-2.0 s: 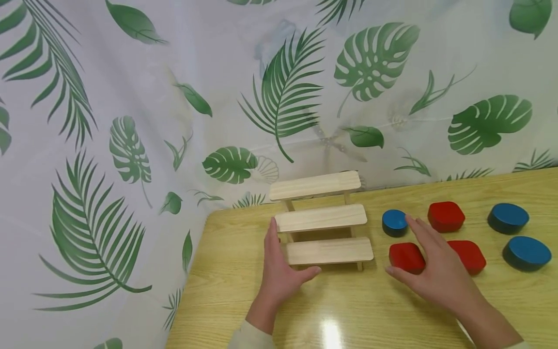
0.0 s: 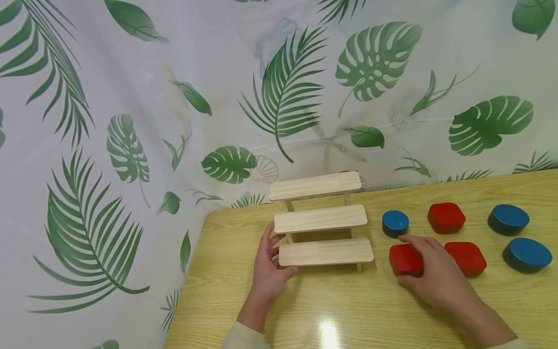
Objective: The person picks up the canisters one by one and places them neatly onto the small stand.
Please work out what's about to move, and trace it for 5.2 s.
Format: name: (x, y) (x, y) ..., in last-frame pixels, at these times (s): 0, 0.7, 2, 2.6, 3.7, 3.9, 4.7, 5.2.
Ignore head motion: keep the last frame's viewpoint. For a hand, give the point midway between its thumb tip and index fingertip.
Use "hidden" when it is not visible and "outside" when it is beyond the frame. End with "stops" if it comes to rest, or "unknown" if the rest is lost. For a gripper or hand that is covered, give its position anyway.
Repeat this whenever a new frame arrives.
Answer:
small red square canister: (406, 259) (406, 260) (406, 259) (404, 251) (401, 241) (400, 239) (396, 237) (393, 235)
right hand: (395, 252) (396, 253) (396, 252) (394, 245) (388, 234) (389, 233) (386, 232) (384, 229)

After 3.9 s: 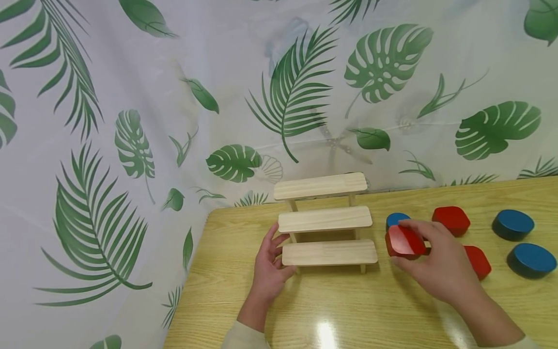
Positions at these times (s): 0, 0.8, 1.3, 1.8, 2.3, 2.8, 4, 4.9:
small red square canister: (405, 241) (402, 239) (399, 237) (392, 231) (387, 227) (378, 220) (352, 202) (337, 194)
right hand: (393, 236) (391, 234) (389, 231) (384, 225) (379, 221) (371, 216) (347, 199) (334, 192)

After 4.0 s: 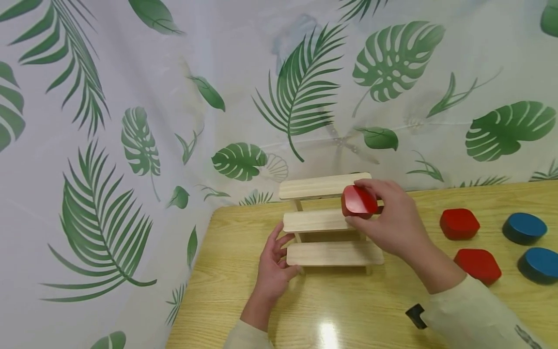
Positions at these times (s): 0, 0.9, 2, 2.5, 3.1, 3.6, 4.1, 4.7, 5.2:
small red square canister: (359, 203) (343, 194) (322, 185) (316, 185) (307, 183) (302, 181) stops
right hand: (353, 200) (340, 192) (320, 183) (315, 182) (305, 180) (302, 178) (300, 176) (305, 177) (313, 178)

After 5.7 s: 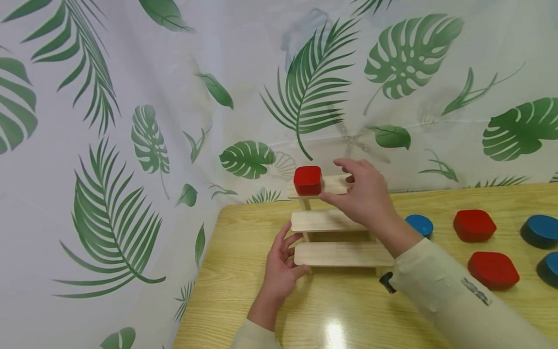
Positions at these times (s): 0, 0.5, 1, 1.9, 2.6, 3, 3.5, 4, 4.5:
right hand: (332, 178) (339, 178) (347, 179) (359, 181) (370, 183) (376, 187) (382, 189) (387, 192) (394, 195)

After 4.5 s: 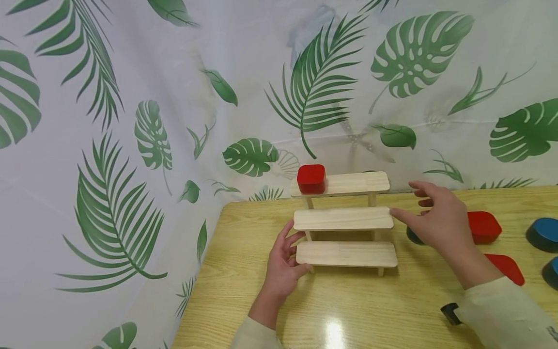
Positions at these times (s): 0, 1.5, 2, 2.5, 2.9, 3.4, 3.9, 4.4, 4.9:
small blue round canister: (417, 235) (417, 235) (420, 227) (420, 227) (419, 228) (420, 225) (419, 214) (420, 205) (418, 196)
right hand: (398, 195) (408, 216) (409, 221) (411, 223) (411, 223) (411, 220) (410, 209) (410, 200) (409, 192)

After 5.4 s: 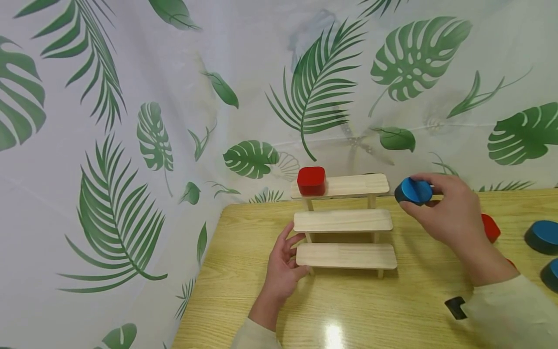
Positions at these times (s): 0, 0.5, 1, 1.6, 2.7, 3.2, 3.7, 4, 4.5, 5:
small blue round canister: (413, 192) (408, 189) (406, 186) (394, 184) (373, 179) (367, 176) stops
right hand: (406, 189) (403, 186) (400, 184) (389, 182) (369, 177) (363, 175) (361, 175) (359, 177) (361, 178) (365, 180)

